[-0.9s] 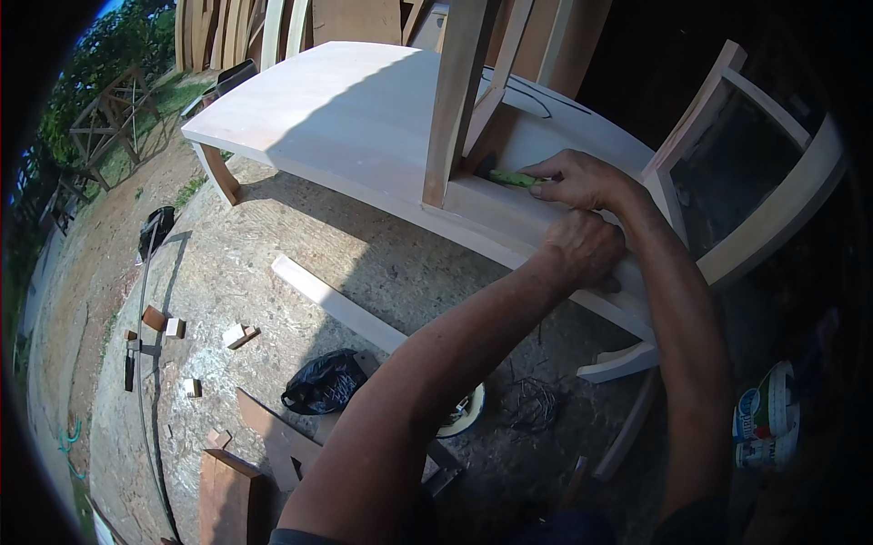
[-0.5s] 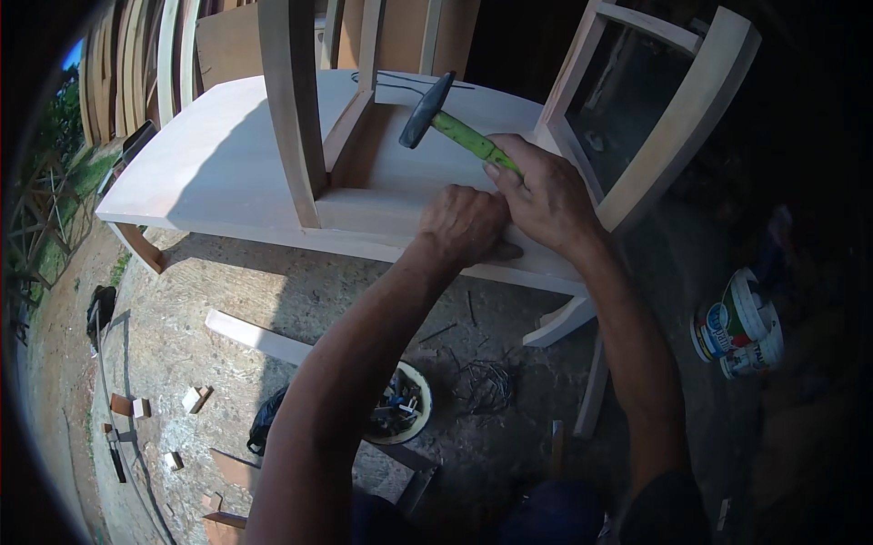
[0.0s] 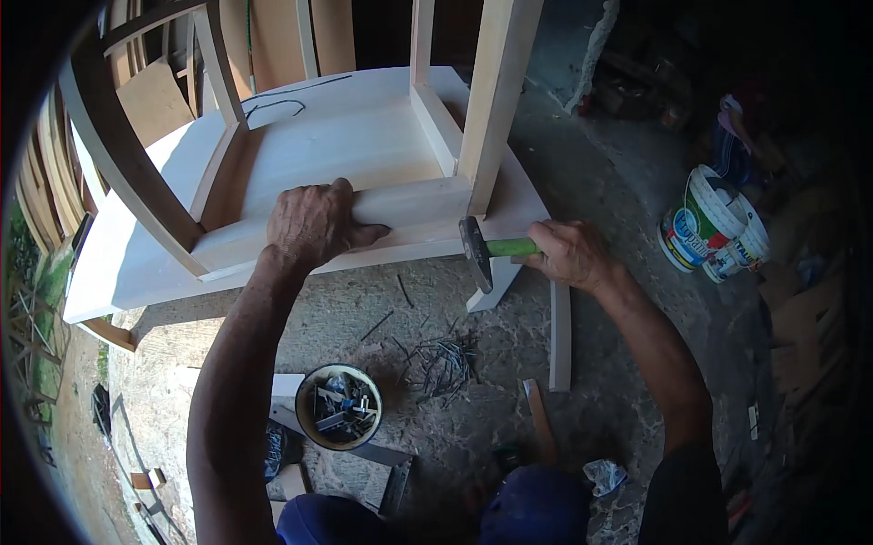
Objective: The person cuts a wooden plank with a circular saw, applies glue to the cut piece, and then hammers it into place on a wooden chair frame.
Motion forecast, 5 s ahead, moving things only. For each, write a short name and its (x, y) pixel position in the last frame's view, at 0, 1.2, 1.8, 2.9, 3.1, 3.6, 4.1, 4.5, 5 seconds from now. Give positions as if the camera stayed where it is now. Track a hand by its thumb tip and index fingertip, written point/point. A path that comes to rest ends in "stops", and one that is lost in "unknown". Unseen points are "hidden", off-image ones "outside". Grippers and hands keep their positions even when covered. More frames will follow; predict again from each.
hammer with green handle: (507, 248) (469, 384) (452, 425) (434, 416) (442, 419) (462, 426) stops
long metal bar clamp: (142, 512) (142, 512) (142, 512) (142, 512) outside (132, 507) (114, 501) hidden hidden
left hand: (378, 233)/(339, 207) (386, 218)/(335, 211) (317, 371)/(303, 361) outside outside outside (182, 538)/outside (143, 541)/outside (95, 502)/(101, 492)
right hand: (520, 257)/(543, 240) (481, 397)/(484, 380) (466, 438)/(462, 420) (449, 401)/(433, 397) (433, 394)/(415, 392) (421, 396)/(404, 390) (419, 391)/(401, 382) (369, 404)/(345, 395) (103, 524)/(108, 499)

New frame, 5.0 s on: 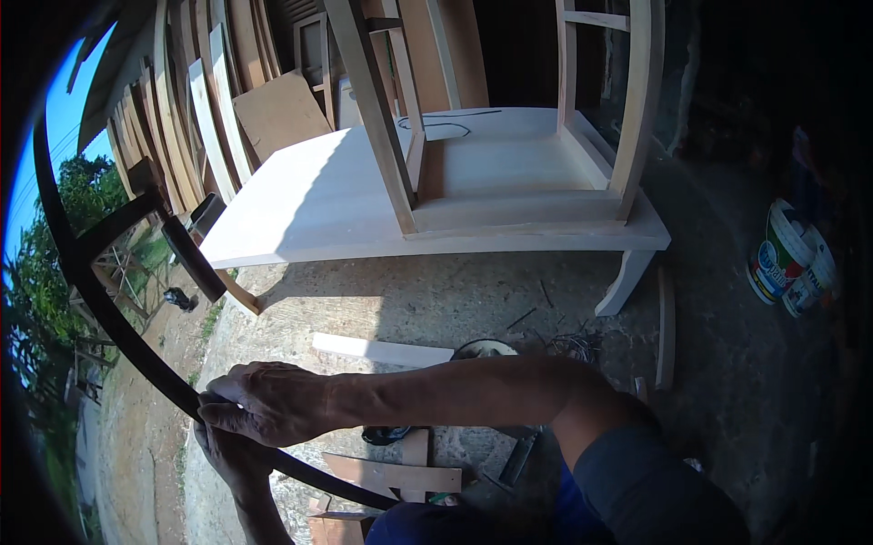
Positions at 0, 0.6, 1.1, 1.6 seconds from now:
long metal bar clamp: (147, 360) (334, 244) (541, 336) (575, 334)
left hand: (201, 405)/(214, 399) (335, 289)/(378, 247) (391, 285)/(422, 278) (509, 297)/(520, 285)
right hand: (217, 417)/(233, 400) (441, 267)/(459, 260) (639, 332)/(649, 319) (662, 308)/(671, 308)

